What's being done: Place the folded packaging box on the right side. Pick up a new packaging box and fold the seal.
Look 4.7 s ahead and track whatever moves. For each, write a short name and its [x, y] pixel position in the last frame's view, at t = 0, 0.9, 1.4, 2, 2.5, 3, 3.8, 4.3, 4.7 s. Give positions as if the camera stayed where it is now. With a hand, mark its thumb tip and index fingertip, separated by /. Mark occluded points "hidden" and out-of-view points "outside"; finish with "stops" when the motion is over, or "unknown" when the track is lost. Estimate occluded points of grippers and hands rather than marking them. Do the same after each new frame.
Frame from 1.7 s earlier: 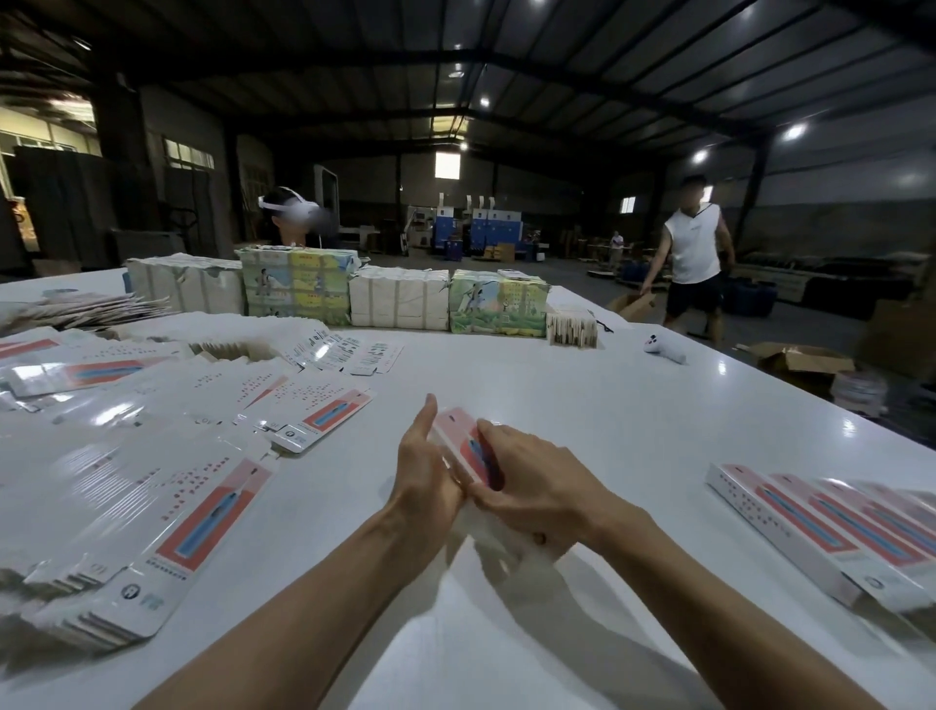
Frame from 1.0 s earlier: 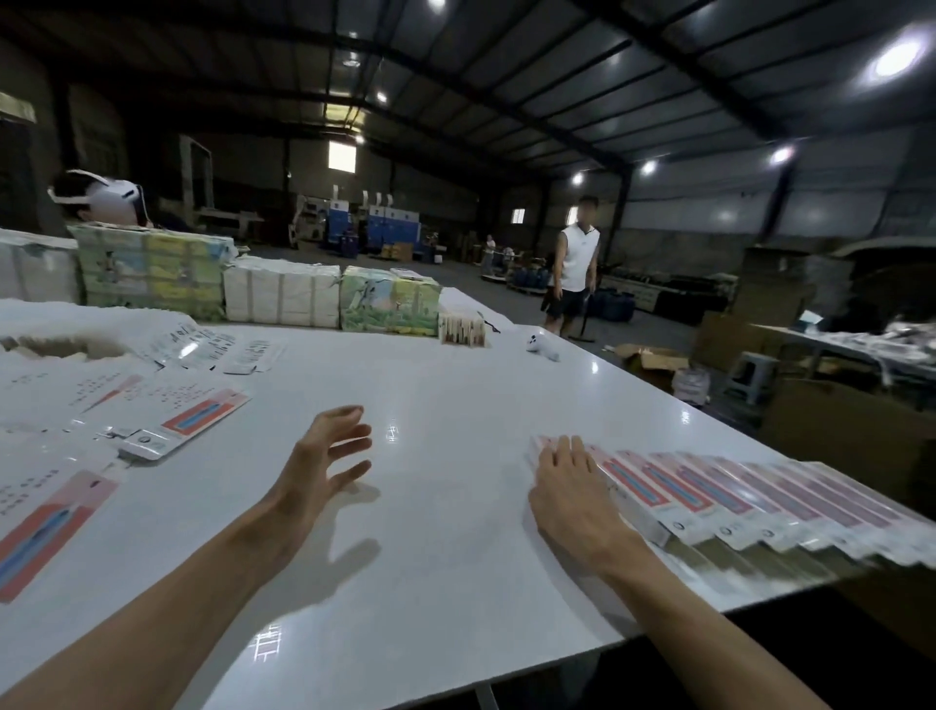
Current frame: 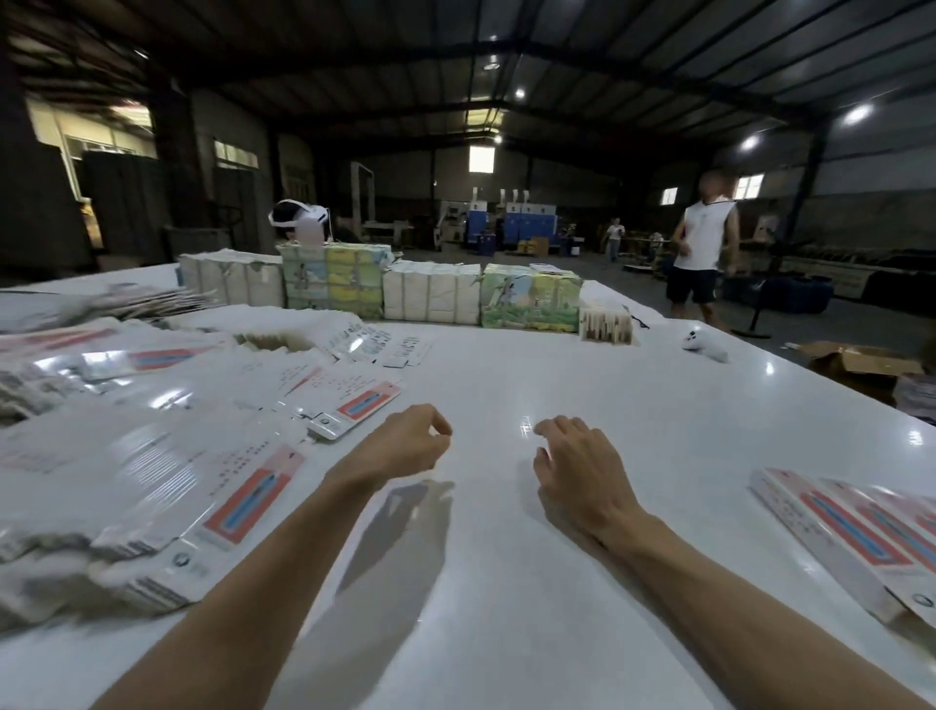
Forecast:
white and pink packaging box: [238, 509] [231, 516] [327, 450] [531, 485] [528, 490] [532, 500] [522, 467] [535, 480] [538, 478]
left hand: [446, 438]/[451, 437] [286, 486]/[218, 425] [353, 418]/[330, 408] [509, 401]/[556, 444] [518, 403]/[553, 443] [532, 413]/[569, 455] [515, 396]/[553, 439] [506, 413]/[492, 401] [579, 454]/[522, 389]
right hand: [548, 456]/[540, 438] [536, 465]/[524, 451] [530, 459]/[519, 453] [545, 411]/[539, 395] [557, 403]/[552, 430] [556, 410]/[556, 438] [547, 403]/[545, 386] stops

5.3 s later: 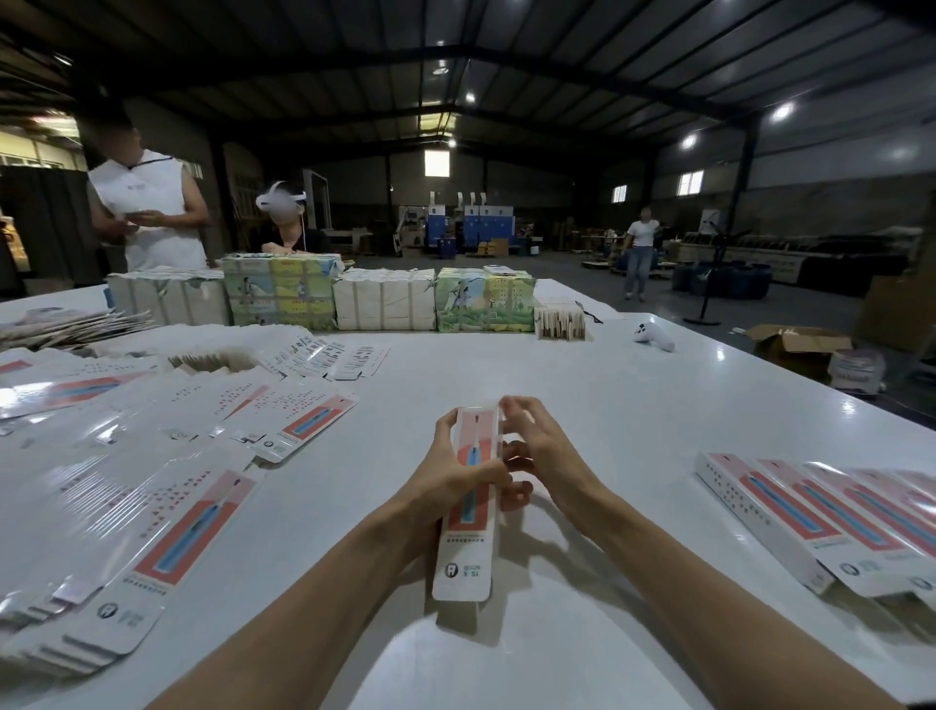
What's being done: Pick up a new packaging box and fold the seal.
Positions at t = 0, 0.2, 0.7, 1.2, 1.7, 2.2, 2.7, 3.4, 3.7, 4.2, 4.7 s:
white and pink packaging box: [471, 498] [471, 503] [472, 508] [476, 509] [477, 518] [473, 513] [474, 517] [487, 517] [472, 478] [571, 484] [755, 527]
left hand: [512, 479]/[472, 412] [522, 491]/[491, 418] [523, 489]/[497, 415] [529, 501]/[503, 400] [529, 506]/[512, 409] [530, 482]/[488, 414] [494, 428]/[489, 421] [487, 425]/[483, 428] [428, 399]/[472, 428] [459, 403]/[480, 421] [468, 415]/[501, 435]
right hand: [500, 402]/[493, 409] [516, 410]/[504, 408] [520, 397]/[510, 411] [518, 418]/[514, 418] [521, 429]/[510, 423] [503, 415]/[495, 418] [496, 419]/[490, 423] [492, 418]/[487, 421] [443, 484]/[467, 478] [559, 491]/[552, 442] [738, 516]/[724, 483]

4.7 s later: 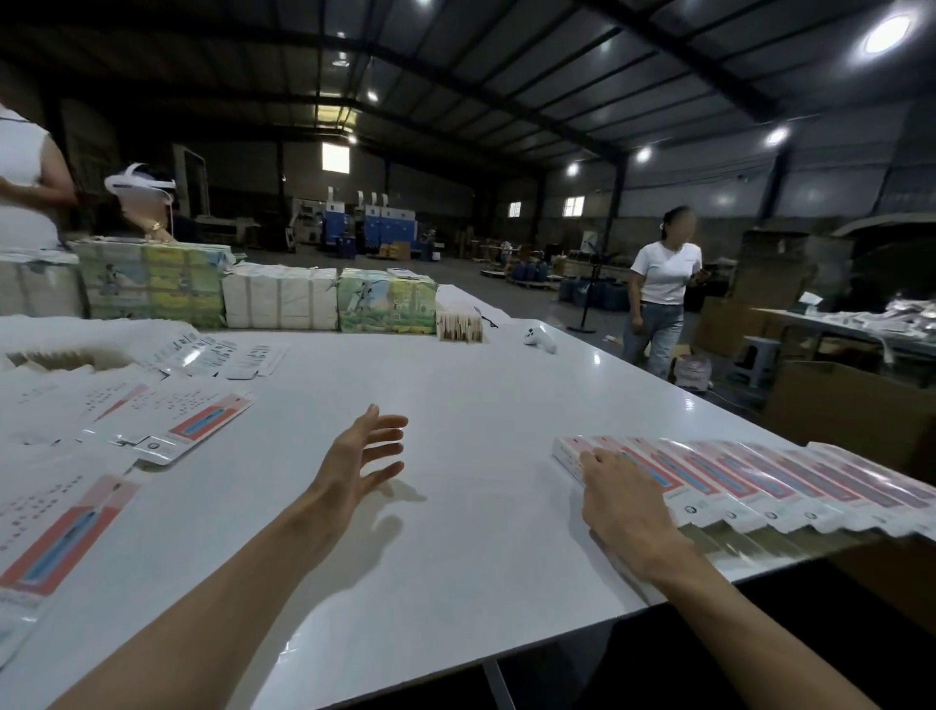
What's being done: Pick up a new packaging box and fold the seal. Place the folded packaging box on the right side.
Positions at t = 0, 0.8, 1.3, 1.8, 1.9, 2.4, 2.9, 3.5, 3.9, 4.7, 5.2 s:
white and pink packaging box: [51, 549] [51, 549] [45, 553] [250, 409] [299, 418] [380, 476] [375, 479] [382, 479] [360, 468] [379, 468] [374, 480]
left hand: [376, 406]/[407, 423] [260, 452]/[256, 453] [101, 528]/[13, 482] [271, 387]/[267, 390] [312, 378]/[321, 402] [363, 409]/[402, 441] [371, 409]/[416, 456] [385, 404]/[421, 452] [370, 406]/[396, 439] [416, 415]/[378, 377] [414, 453]/[375, 397]
right hand: [595, 479]/[586, 455] [401, 438]/[394, 439] [393, 446]/[382, 446] [394, 431]/[382, 427] [399, 414]/[388, 409] [400, 404]/[397, 404] [401, 401]/[401, 412] [407, 393]/[399, 413] [385, 405]/[393, 383] [393, 394]/[399, 375] [398, 389]/[392, 389]

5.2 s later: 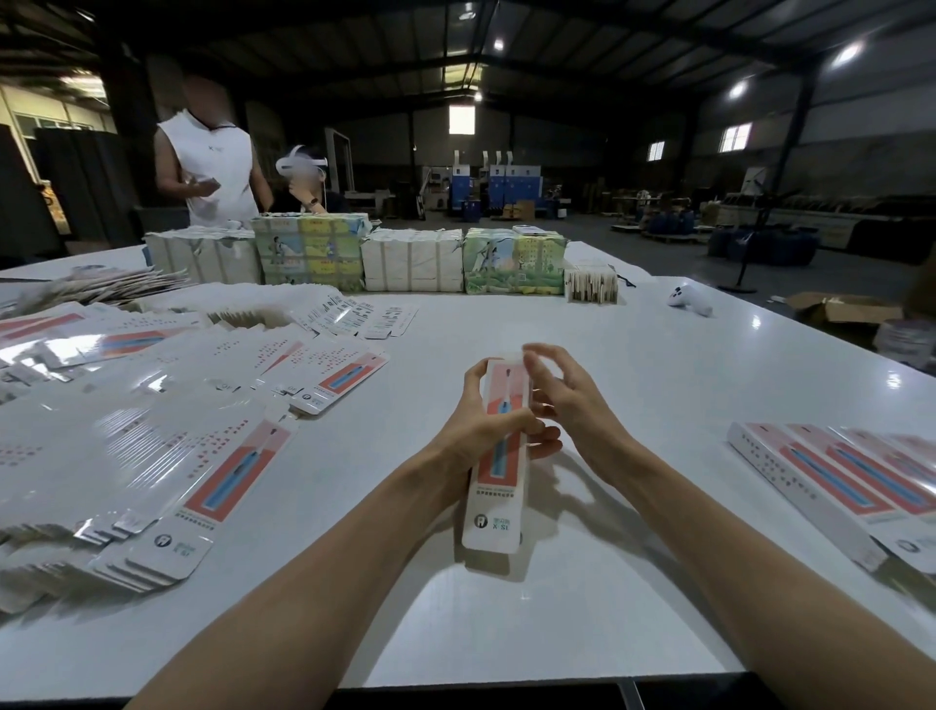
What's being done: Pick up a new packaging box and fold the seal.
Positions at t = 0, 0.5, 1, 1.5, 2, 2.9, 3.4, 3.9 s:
white and pink packaging box: [500, 451] [504, 458] [504, 462] [506, 465] [492, 456] [513, 443] [509, 419] [740, 467]
left hand: [543, 426]/[502, 362] [554, 436]/[523, 372] [554, 446]/[521, 371] [559, 449]/[531, 362] [545, 425]/[509, 366] [508, 385]/[485, 361] [464, 349]/[511, 359] [528, 392]/[546, 395]
right hand: [527, 355]/[520, 354] [554, 367]/[535, 361] [544, 366]/[534, 370] [548, 374]/[535, 375] [525, 372]/[521, 367] [516, 371]/[511, 351] [493, 428]/[498, 403] [703, 463]/[707, 424]

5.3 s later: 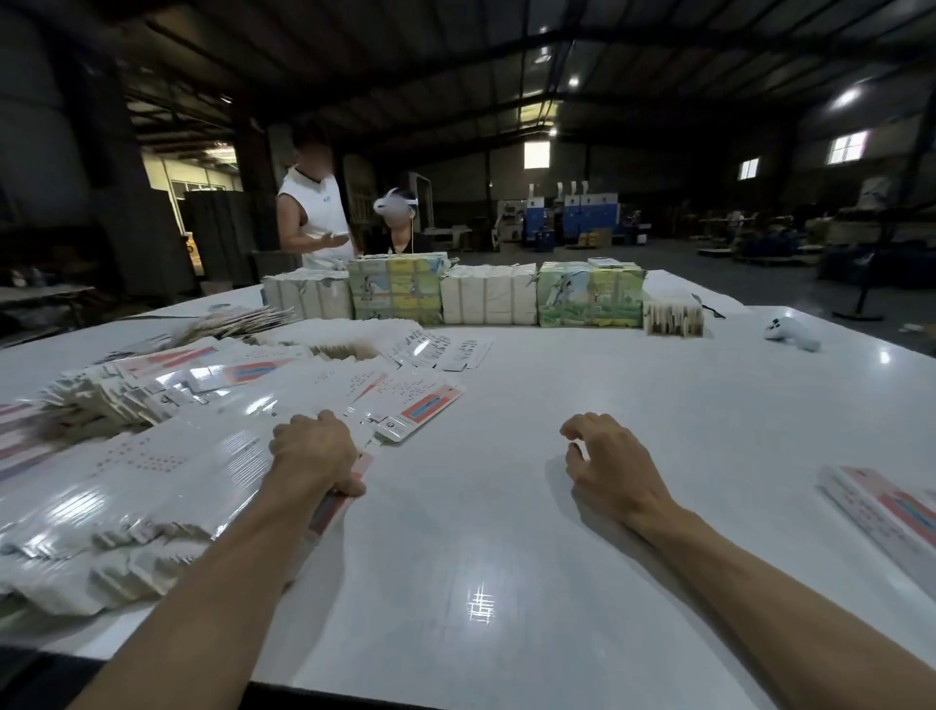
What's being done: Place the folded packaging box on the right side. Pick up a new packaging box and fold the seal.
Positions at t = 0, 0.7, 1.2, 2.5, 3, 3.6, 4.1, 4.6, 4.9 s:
white and pink packaging box: [325, 505] [317, 457] [530, 450] [559, 486] [559, 486] [554, 462] [571, 468] [562, 485] [561, 492]
left hand: [364, 486]/[316, 430] [343, 436]/[313, 410] [547, 408]/[554, 420] [561, 404]/[604, 448] [577, 409]/[613, 459] [540, 404]/[581, 423] [598, 411]/[563, 379] [609, 458]/[566, 397] [614, 468]/[582, 407]
right hand: [580, 444]/[567, 433] [576, 448]/[563, 434] [598, 408]/[587, 392] [596, 400]/[587, 428] [593, 392]/[586, 426] [575, 395]/[582, 379] [584, 394]/[586, 374] [577, 405]/[573, 405] [605, 398]/[598, 392]

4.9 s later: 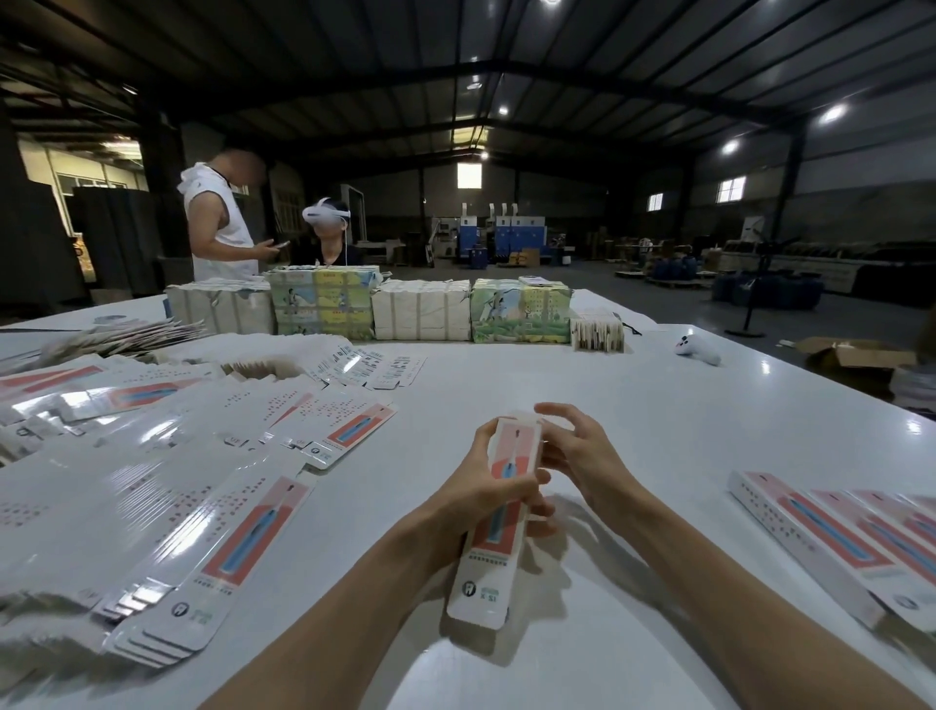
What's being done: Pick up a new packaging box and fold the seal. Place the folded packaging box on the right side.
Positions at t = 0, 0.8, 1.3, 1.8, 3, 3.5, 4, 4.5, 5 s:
white and pink packaging box: [497, 517] [501, 527] [494, 524] [486, 521] [607, 476] [811, 553] [793, 530] stops
white and pink packaging box: [235, 546] [235, 546] [235, 546] [235, 546] [235, 546] [235, 546] [235, 546] [235, 546] [219, 528]
left hand: [549, 487]/[517, 425] [555, 502]/[519, 421] [549, 492]/[516, 421] [538, 482]/[503, 422] [490, 422]/[513, 440] [528, 457]/[547, 459] [501, 454]/[503, 447] [297, 513]/[256, 462] [269, 499]/[227, 463]
right hand: [538, 416]/[532, 410] [540, 420]/[530, 422] [535, 420]/[516, 420] [524, 437]/[516, 427] [585, 487]/[582, 424] [768, 530]/[756, 481] [530, 450]/[532, 433] [515, 456]/[507, 435] [509, 465]/[498, 448]

